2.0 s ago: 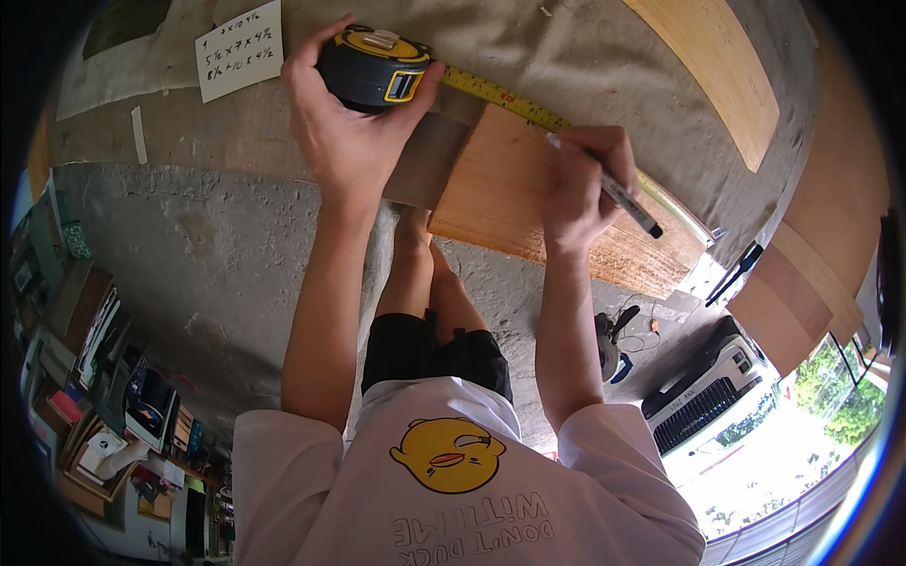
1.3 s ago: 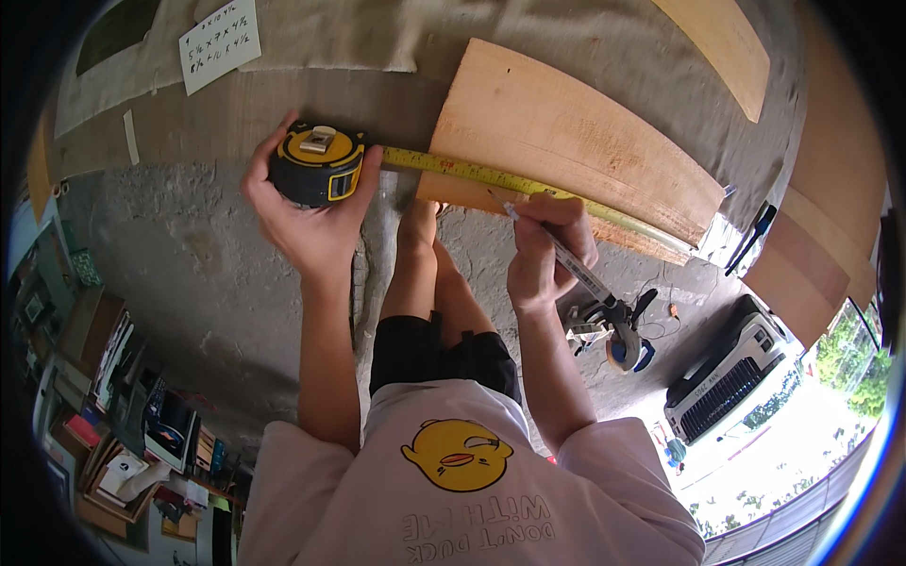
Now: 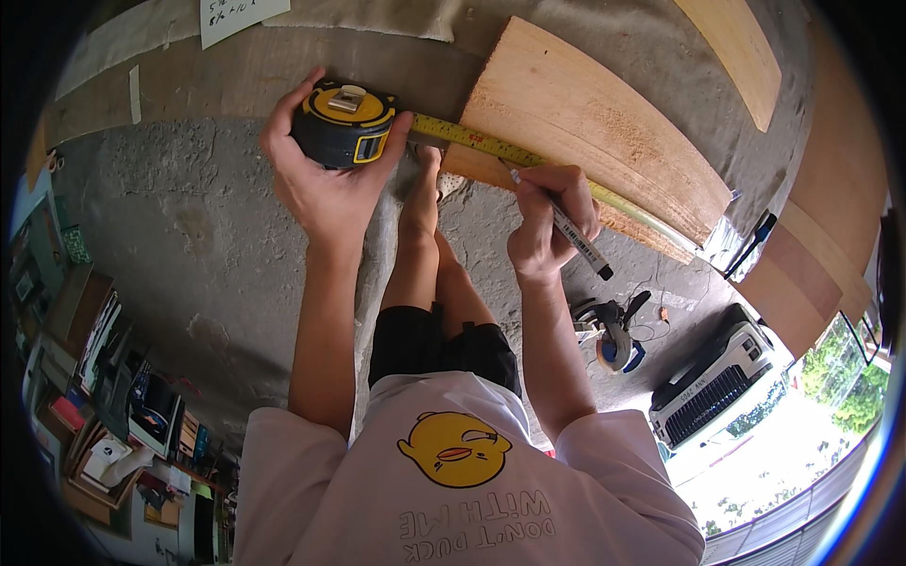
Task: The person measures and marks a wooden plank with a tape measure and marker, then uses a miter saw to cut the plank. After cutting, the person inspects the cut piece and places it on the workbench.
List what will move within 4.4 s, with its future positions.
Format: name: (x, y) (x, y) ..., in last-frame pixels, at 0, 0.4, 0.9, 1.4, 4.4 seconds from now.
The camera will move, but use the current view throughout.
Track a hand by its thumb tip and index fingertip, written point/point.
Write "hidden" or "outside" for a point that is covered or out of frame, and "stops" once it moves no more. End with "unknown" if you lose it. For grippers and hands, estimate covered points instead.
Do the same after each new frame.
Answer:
yellow and black tape measure: (344, 123) (338, 122) (318, 131) (272, 15) outside
white marker with black end: (562, 222) (562, 223) (802, 342) hidden hidden
smooth light wooden plank: (739, 54) (739, 54) (739, 54) (739, 54) (724, 4)
left hand: (408, 117)/(309, 85) (404, 116)/(303, 86) (387, 116)/(268, 87) (343, 7)/outside outside
right hand: (529, 181)/(527, 181) (533, 183)/(526, 178) (818, 319)/(819, 302) (730, 245)/(737, 243) (762, 561)/(776, 543)

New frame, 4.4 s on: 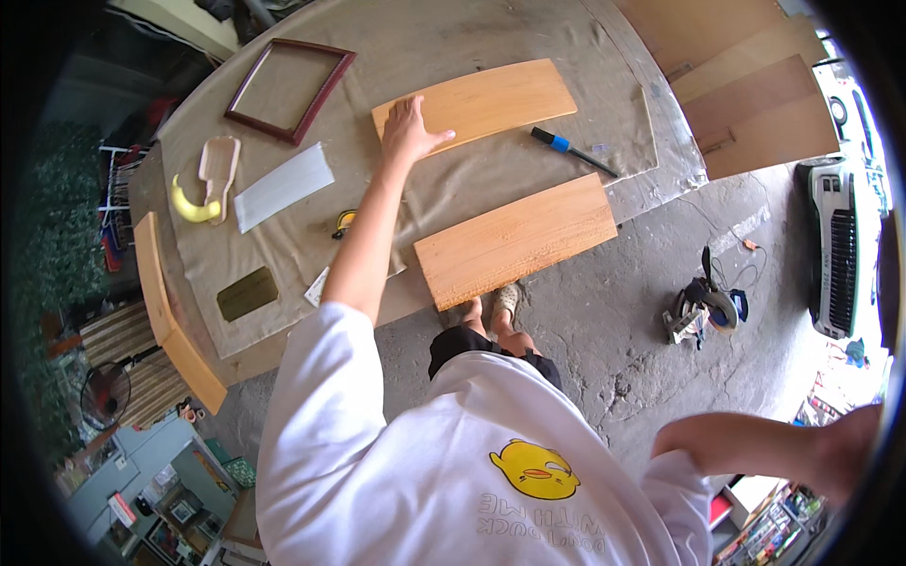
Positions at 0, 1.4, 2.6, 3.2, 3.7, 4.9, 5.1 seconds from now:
white marker with black end: hidden (604, 254) (801, 219) (806, 139) (754, 62) outside outside
clear marker cap: hidden hidden (761, 193) (795, 129) (749, 64) hidden hidden
smooth light wooden plank: (478, 105) (411, 118) (409, 118) (409, 118) (409, 118) hidden hidden
left hand: (449, 134)/(418, 96) (382, 137)/(376, 153) (759, 188)/(757, 190) (794, 132)/(790, 133) (759, 66)/(757, 69) outside outside
right hand: (869, 367)/(877, 335) (600, 241)/(593, 246) (813, 224)/(798, 220) (811, 132)/(803, 135) (795, 41)/(771, 31) outside outside

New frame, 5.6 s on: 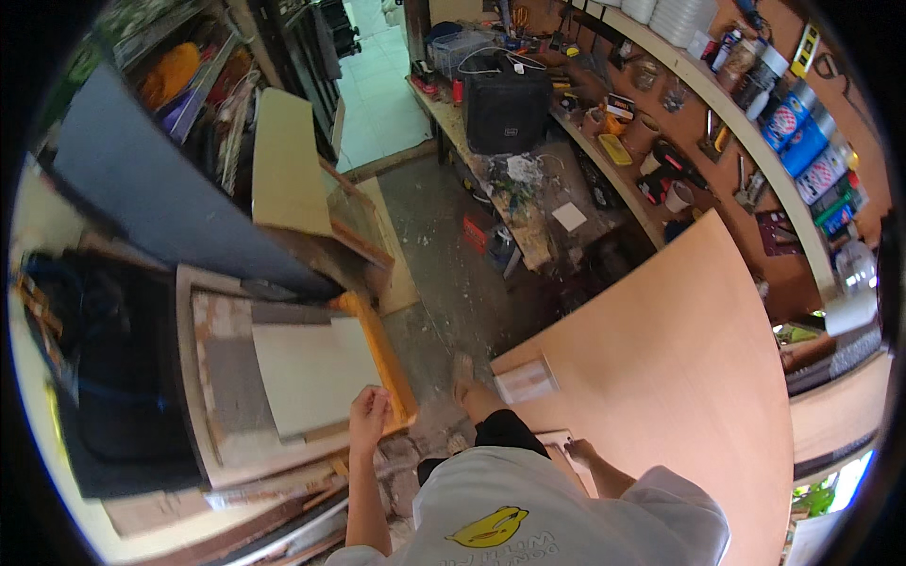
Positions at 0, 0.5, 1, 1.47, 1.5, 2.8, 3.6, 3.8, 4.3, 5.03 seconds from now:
clear plastic ruler: hidden hidden hidden hidden hidden hidden hidden hidden (438, 3) (538, 141)
left hand: (379, 393)/(386, 401) (416, 186)/(419, 195) (445, 59)/(449, 57) (458, 42)/(462, 41) (458, 42)/(463, 41) (474, 41)/(478, 41) (509, 8)/(508, 8) outside outside (599, 84)/(604, 102)
right hand: (554, 450)/(554, 447) (514, 329)/(513, 340) (481, 297)/(479, 310) (453, 246)/(450, 260) (453, 246)/(449, 259) (437, 243)/(431, 256) (419, 257)/(412, 267) (420, 263)/(414, 272) (434, 231)/(431, 247) (480, 172)/(485, 179)

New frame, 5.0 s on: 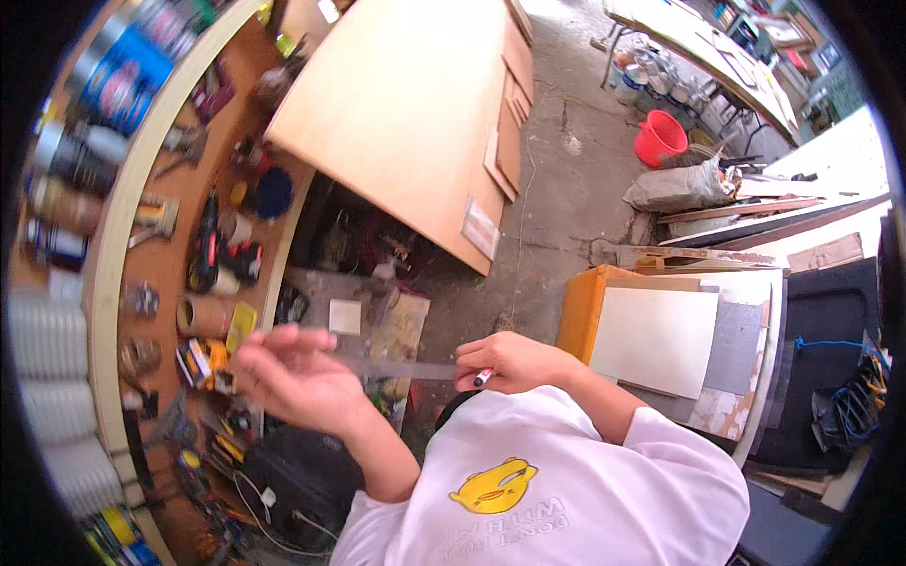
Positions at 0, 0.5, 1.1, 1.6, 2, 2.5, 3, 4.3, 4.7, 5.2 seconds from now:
white marker with black end: (483, 378) (590, 168) (629, 63) (608, 7) outside outside outside (681, 8) stops
clear plastic ruler: (389, 368) (637, 183) (616, 42) outside outside outside outside (689, 17) stops
left hand: (239, 360)/(256, 334) (499, 73)/(546, 72) outside/(595, 4) outside outside outside outside (689, 14)/(693, 19) (691, 15)/(694, 22) unknown
right hand: (469, 392)/(465, 383) (624, 176)/(615, 197) (618, 56)/(615, 67) (599, 2)/(603, 7) outside outside outside (685, 11)/(684, 12) stops

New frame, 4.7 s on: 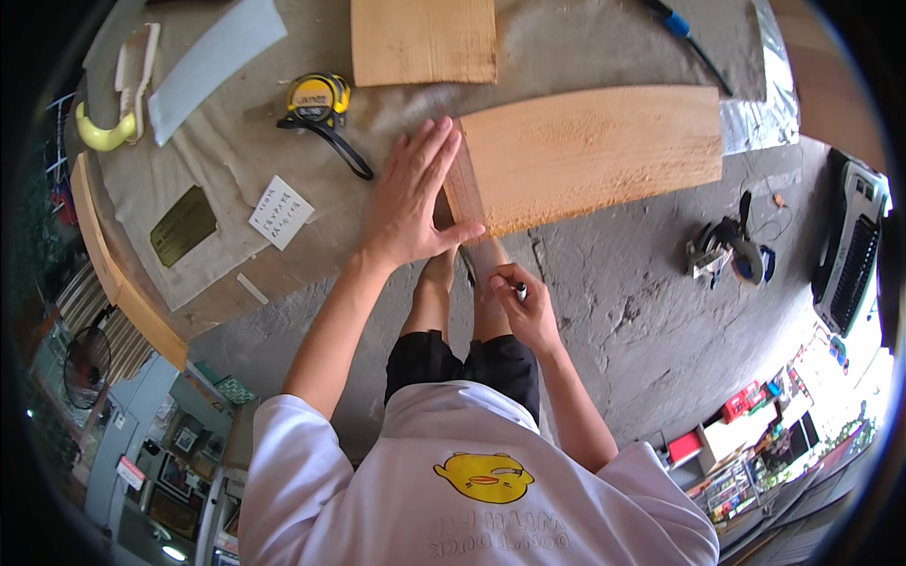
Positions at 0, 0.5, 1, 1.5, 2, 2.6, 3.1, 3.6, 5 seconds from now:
white marker with black end: (517, 289) (524, 292) (525, 288) (526, 289) (526, 289) (529, 286) (628, 93) hidden (520, 178)
clear marker cap: hidden hidden hidden hidden hidden hidden (623, 67) hidden (577, 44)
right hand: (497, 281)/(490, 280) (505, 280)/(497, 280) (506, 276)/(497, 278) (506, 276)/(497, 277) (505, 277)/(498, 276) (513, 273)/(507, 271) (630, 117)/(620, 100) outside (495, 169)/(501, 149)

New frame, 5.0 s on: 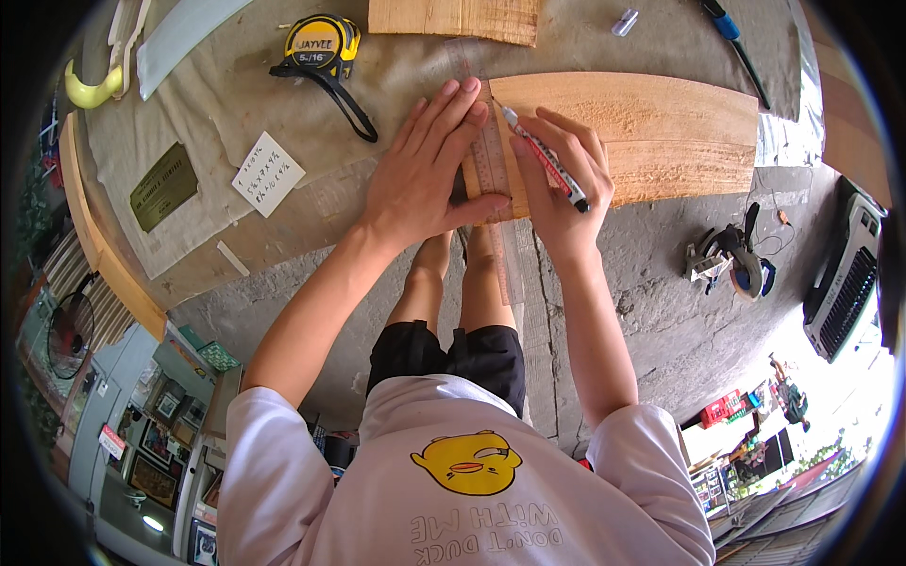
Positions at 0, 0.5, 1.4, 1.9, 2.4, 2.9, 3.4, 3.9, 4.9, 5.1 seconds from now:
white marker with black end: (545, 158) (550, 245) (616, 270) (664, 32) (701, 88) (620, 417) outside outside (666, 5) outside
clear marker cap: (624, 21) (624, 21) (624, 21) (639, 19) (663, 56) (488, 346) (383, 489) outside outside outside
clear plastic ruler: (494, 181) (494, 179) (494, 186) (495, 180) (373, 152) (383, 144) stops
left hand: (506, 202)/(482, 105) (506, 200)/(484, 104) (500, 193)/(473, 117) (494, 209)/(461, 192) (367, 192)/(351, 174) (504, 337)/(512, 294) (399, 462)/(405, 442) (356, 524)/(374, 484) (525, 221)/(531, 224) (591, 194)/(584, 195)
right hand: (517, 145)/(527, 123) (531, 235)/(535, 210) (597, 236)/(603, 217) (628, 36)/(647, 23) (661, 83)/(685, 75) (533, 390)/(565, 398) outside outside (663, 36)/outside (639, 79)/(647, 20)

